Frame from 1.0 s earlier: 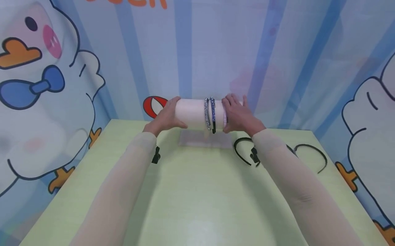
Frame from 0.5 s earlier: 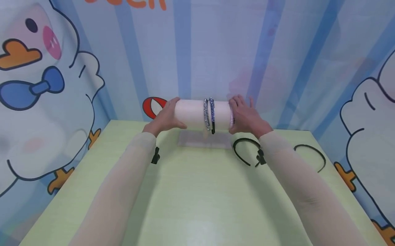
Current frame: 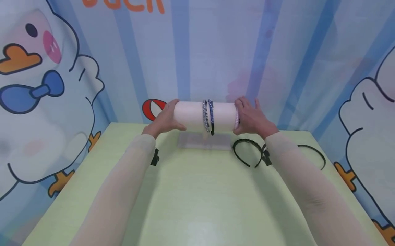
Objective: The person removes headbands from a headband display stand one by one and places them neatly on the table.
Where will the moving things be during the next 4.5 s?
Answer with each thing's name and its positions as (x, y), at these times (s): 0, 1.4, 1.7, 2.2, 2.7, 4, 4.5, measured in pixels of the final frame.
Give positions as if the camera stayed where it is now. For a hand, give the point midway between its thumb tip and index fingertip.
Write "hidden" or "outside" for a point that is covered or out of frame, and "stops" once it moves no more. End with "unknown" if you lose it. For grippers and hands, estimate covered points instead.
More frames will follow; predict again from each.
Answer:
pink-purple beaded headband: (238, 119) (263, 130) (271, 132) (297, 147) (317, 167) hidden (319, 195)
right hand: (231, 118) (252, 125) (260, 126) (280, 135) (295, 152) unknown

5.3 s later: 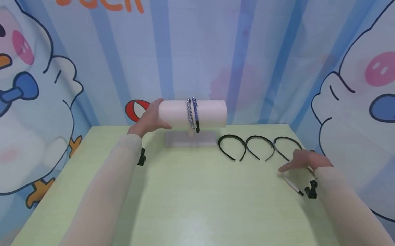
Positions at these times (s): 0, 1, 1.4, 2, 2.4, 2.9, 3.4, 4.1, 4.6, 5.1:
blue beaded headband: (196, 113) (196, 113) (196, 113) (196, 113) (196, 115) (196, 117) (200, 118) (205, 118) stops
right hand: (279, 159) (239, 118) (220, 113) (197, 110) (191, 112) (189, 114) (193, 115) (198, 117) stops

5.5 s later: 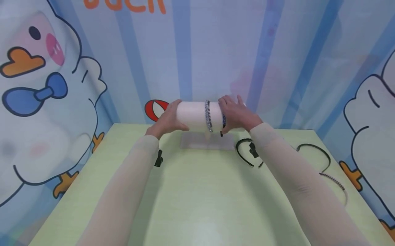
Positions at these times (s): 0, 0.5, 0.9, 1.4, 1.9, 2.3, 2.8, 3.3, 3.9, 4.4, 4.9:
blue beaded headband: (224, 120) (227, 121) (231, 122) (233, 122) (239, 122) (240, 122) (241, 121) (249, 120) (253, 122) (259, 130) (266, 140)
right hand: (217, 118) (220, 118) (224, 119) (227, 119) (231, 119) (233, 118) (234, 118) (242, 118) (247, 120) (251, 125) (258, 133)

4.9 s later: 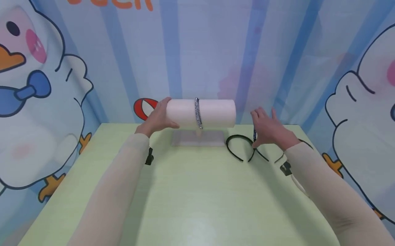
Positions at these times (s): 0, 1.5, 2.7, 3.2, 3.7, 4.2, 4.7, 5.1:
blue beaded headband: (255, 135) (268, 170) (269, 177) (270, 177) (271, 177) (274, 175) stops
right hand: (247, 129) (258, 164) (259, 171) (258, 170) (259, 170) (253, 151) (244, 134) (239, 133)

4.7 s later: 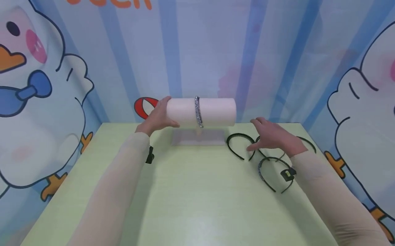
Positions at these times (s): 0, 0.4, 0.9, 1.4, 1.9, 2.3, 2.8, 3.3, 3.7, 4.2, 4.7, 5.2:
right hand: (245, 133) (240, 132) (256, 157) (258, 160) (257, 163) (257, 162) (257, 156) (247, 128) (230, 114) (216, 109) (201, 112) (191, 113)

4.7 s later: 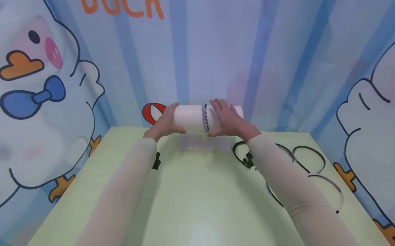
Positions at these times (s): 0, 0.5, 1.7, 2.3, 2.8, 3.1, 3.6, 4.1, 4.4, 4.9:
silver beaded headband: (206, 118) (205, 120) (205, 123) (208, 122) (211, 122) (214, 122) (214, 123) (217, 123) (219, 124) (224, 124)
right hand: (208, 118) (198, 119) (199, 122) (203, 121) (206, 120) (208, 121) (208, 121) (212, 120) (215, 121) (218, 120)

